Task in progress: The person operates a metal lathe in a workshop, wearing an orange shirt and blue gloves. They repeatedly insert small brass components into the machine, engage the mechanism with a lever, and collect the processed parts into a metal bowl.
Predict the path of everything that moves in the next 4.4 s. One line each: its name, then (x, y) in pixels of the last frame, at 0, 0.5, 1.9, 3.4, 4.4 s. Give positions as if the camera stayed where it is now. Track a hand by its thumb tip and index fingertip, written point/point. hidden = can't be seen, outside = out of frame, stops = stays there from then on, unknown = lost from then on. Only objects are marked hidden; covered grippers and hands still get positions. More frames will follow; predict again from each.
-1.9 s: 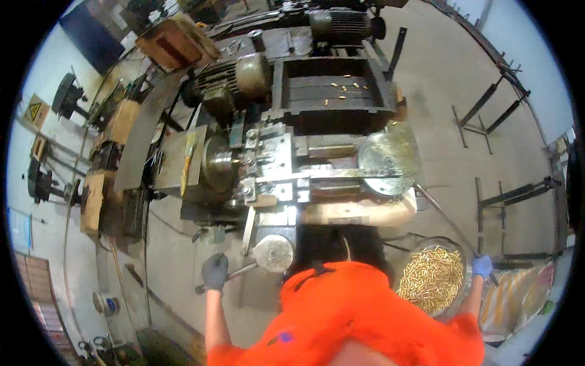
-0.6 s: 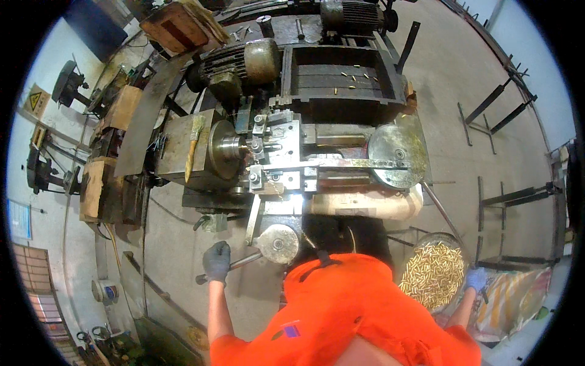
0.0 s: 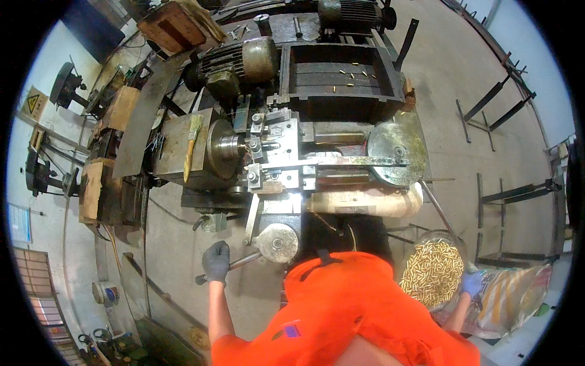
short steel lever with round hub: (234, 264) (235, 265) (232, 288) (252, 298) (271, 275)
steel feed lever on large disc: (450, 229) (448, 231) (446, 136) (454, 178) (454, 203)
left hand: (226, 247)/(224, 244) (227, 247)/(225, 245) (217, 286)/(221, 291) (244, 294)/(246, 297) (283, 270)/(278, 261)
right hand: (467, 269)/(473, 274) (464, 274)/(471, 281) (460, 131)/(465, 122) (471, 178)/(478, 186) (467, 221)/(472, 218)

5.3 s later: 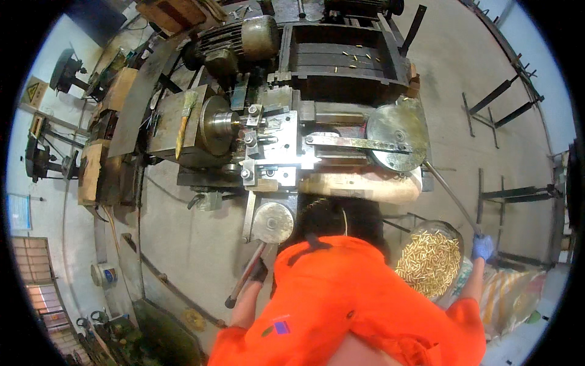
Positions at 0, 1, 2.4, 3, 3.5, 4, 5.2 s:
short steel lever with round hub: (247, 274) (245, 270) (253, 260) (253, 260) (254, 260) (252, 266) (220, 213)
steel feed lever on large disc: (459, 207) (460, 214) (455, 218) (453, 219) (449, 223) (443, 205) (456, 169)
left hand: (271, 264)/(266, 259) (274, 280)/(277, 274) (262, 258)/(260, 254) (263, 259)/(261, 256) (265, 260)/(262, 256) (253, 267)/(254, 262) (184, 181)/(190, 186)
right hand: (478, 234)/(482, 239) (475, 241)/(479, 246) (468, 253)/(473, 255) (465, 255)/(470, 260) (464, 258)/(468, 265) (439, 208)/(451, 200) (458, 167)/(464, 171)

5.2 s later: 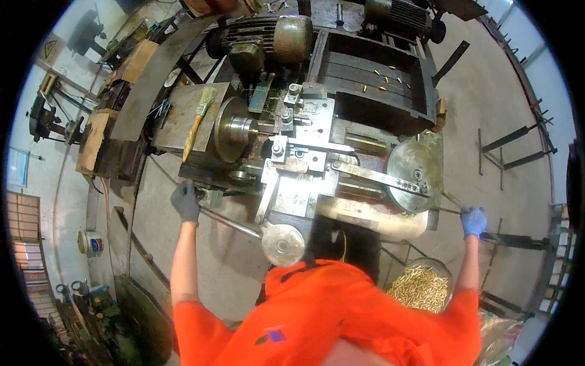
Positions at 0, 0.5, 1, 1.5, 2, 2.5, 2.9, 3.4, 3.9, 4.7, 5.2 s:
steel feed lever on large disc: (463, 210) (442, 246) (458, 225) (484, 184) stops
small brass component: (254, 132) (254, 132) (254, 132) (254, 132) (254, 132) (254, 132) (254, 132) (254, 132) (254, 132) (254, 132) (267, 143)
left hand: (188, 178)/(194, 183) (191, 172)/(192, 173) (192, 172)/(194, 177) (204, 170)/(202, 171) (199, 176)/(201, 173) (201, 200)/(194, 195) (208, 198)/(207, 198) (200, 205)/(196, 204) (181, 212)/(177, 208) (134, 229)/(136, 234) (128, 229)/(135, 238)
right hand: (465, 209)/(470, 213) (437, 250)/(444, 255) (461, 226)/(465, 225) (365, 183)/(364, 173) (472, 202)/(474, 199) (463, 216)/(468, 217) (444, 184)/(449, 183) (329, 108)/(341, 102) (464, 217)/(469, 225) (268, 150)/(285, 136) (252, 150)/(267, 138)

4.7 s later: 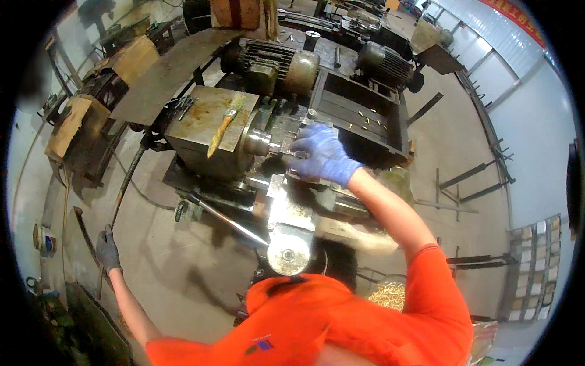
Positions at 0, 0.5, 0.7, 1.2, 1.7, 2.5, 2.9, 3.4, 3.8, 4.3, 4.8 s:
long steel pipe lever: (112, 227) (107, 232) (140, 244) (143, 237) (158, 235) stops
small brass component: (273, 146) (288, 157) (295, 162) (313, 176) (353, 242) (358, 246) (357, 243) (353, 244) (350, 244) (352, 242) (349, 238)
left hand: (107, 226)/(106, 233) (101, 225)/(105, 238) (133, 247)/(139, 256) (152, 236)/(149, 232) (338, 223)/(331, 247) (351, 240)/(346, 255) (352, 240)/(347, 254) (344, 241)/(338, 246) (347, 246)/(352, 236) (347, 244)/(351, 232) (340, 240)/(347, 240)
right hand: (287, 161)/(299, 152) (260, 161)/(274, 153) (265, 160)/(280, 151) (313, 197)/(317, 188) (351, 258)/(349, 251) (362, 256)/(356, 253) (360, 256)/(354, 253) (348, 261)/(356, 254) (346, 270)/(353, 252) (347, 267)/(358, 247) (345, 264)/(351, 245)

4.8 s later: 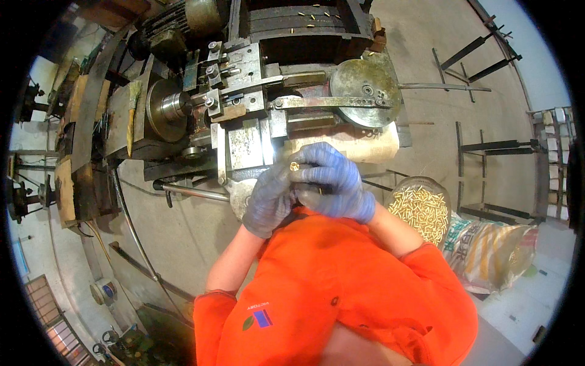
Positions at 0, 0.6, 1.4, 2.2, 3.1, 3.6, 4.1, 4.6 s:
small brass component: (294, 167) (294, 169) (282, 166) (280, 166) (280, 167) (279, 166) (283, 162) (285, 152)
left hand: (286, 172)/(303, 166) (285, 175)/(305, 165) (275, 169)/(293, 166) (276, 168)/(296, 157) (273, 169)/(293, 157) (272, 173)/(291, 163) (277, 175)/(294, 154) (275, 167)/(293, 163)
right hand: (299, 201)/(296, 176) (302, 203)/(297, 177) (300, 203)/(297, 171) (291, 196)/(288, 163) (288, 194)/(287, 163) (292, 202)/(287, 176) (290, 201)/(284, 172) (291, 184)/(286, 161)

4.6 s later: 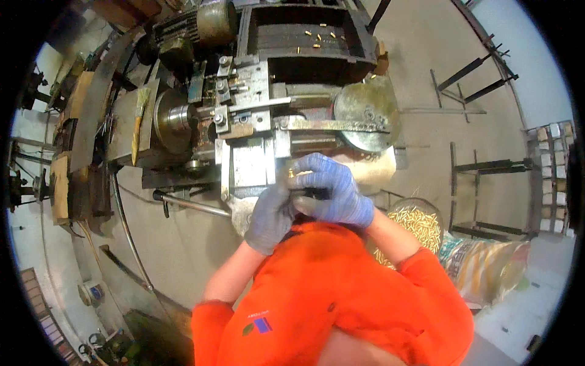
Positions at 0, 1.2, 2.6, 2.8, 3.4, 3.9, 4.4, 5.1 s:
wooden-handled paintbrush: (138, 124) (131, 136) (188, 76) (183, 75) (123, 122) (123, 126) stops
small brass component: (291, 173) (349, 170) (366, 176) (366, 176) (367, 180) hidden hidden hidden
left hand: (281, 187)/(297, 183) (145, 150)/(139, 140) (197, 82)/(194, 88) (188, 81)/(192, 84) (129, 142)/(125, 132) (169, 176)/(162, 167) (198, 170)/(191, 165) (208, 173)/(205, 172)
right hand: (296, 204)/(292, 182) (336, 171)/(340, 161) (354, 175)/(357, 169) (354, 175)/(356, 169) (355, 177)/(359, 174) (387, 184)/(389, 184) (416, 213)/(419, 216) (406, 199)/(407, 201)

